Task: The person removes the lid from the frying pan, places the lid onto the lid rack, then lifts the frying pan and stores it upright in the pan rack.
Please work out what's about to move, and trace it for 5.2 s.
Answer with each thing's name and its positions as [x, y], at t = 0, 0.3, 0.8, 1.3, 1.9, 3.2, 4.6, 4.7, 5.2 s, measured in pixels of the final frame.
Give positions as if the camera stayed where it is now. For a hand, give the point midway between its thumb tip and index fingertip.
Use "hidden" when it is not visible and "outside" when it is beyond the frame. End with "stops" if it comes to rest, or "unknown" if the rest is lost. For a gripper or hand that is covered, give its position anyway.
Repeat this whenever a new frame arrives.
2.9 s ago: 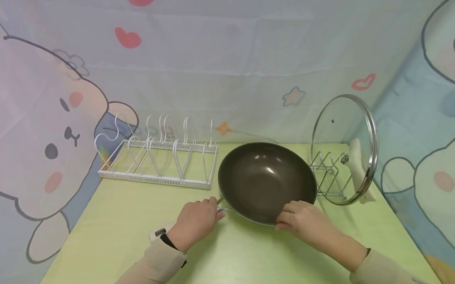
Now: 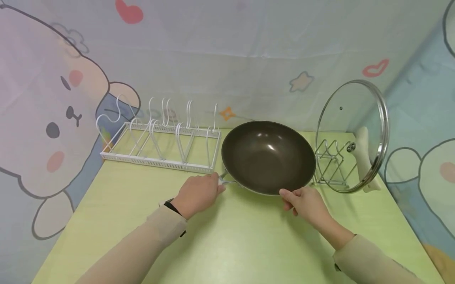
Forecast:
white frying pan with dark interior: [268, 159] [268, 154] [268, 151] [266, 151] [264, 150] [259, 148] stops
left hand: [217, 186] [220, 181] [221, 180] [216, 188] [222, 192] [247, 199] [259, 202] [259, 202] [263, 202]
right hand: [277, 196] [277, 187] [278, 182] [280, 180] [282, 177] [289, 166] [290, 161] stops

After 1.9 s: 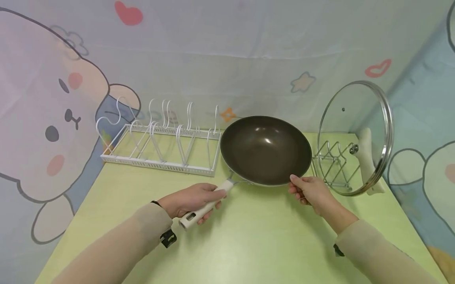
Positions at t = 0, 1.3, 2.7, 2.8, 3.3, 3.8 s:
left hand: [223, 194] [248, 201] [260, 205] [261, 205] [265, 205] [268, 207]
right hand: [284, 179] [291, 167] [291, 163] stops

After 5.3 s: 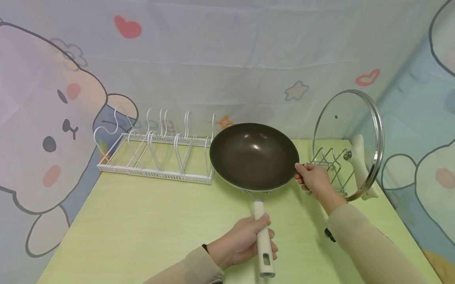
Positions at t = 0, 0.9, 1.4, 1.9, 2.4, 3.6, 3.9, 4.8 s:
left hand: [267, 213] [267, 206] [265, 197] stops
right hand: [290, 167] [286, 174] [276, 200] [255, 219] [248, 218] [247, 219] stops

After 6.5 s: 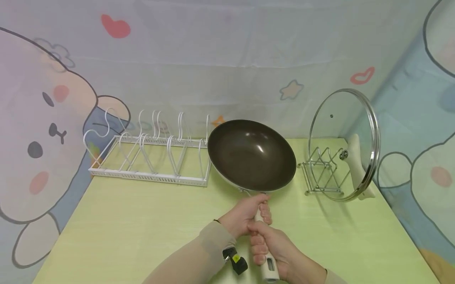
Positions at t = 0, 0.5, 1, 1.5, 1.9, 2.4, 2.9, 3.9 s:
white frying pan with dark interior: [251, 156] [251, 155] [250, 153] [248, 151] [247, 148] [245, 146] [246, 145] [243, 142]

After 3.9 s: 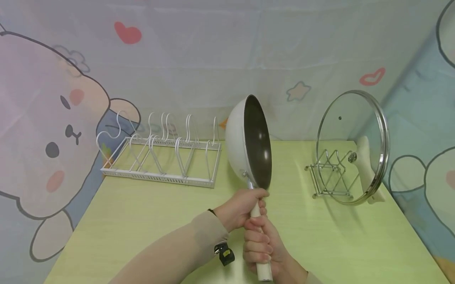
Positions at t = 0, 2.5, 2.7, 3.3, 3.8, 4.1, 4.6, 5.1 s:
white frying pan with dark interior: [249, 144] [250, 131] [250, 128] [245, 119] [239, 113] [236, 109] [226, 103] [217, 92]
left hand: [262, 192] [260, 187] [259, 185] [253, 180] [246, 177] [243, 175] [234, 172] [227, 170]

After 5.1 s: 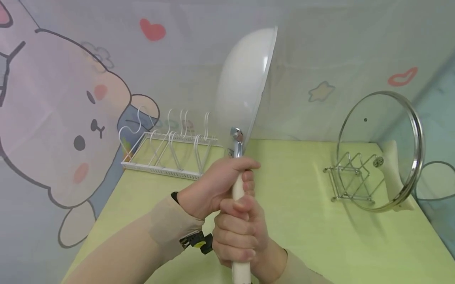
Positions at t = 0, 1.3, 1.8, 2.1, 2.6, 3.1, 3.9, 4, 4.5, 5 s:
white frying pan with dark interior: [243, 91] [222, 83] [218, 92] [218, 97] [217, 103] [217, 109] [220, 115] [219, 115] [221, 122] [223, 126]
left hand: [249, 169] [230, 164] [226, 166] [225, 168] [225, 170] [225, 173] [227, 176] [226, 177] [229, 180] [229, 182]
right hand: [238, 207] [220, 202] [217, 201] [216, 202] [216, 203] [216, 205] [219, 207] stops

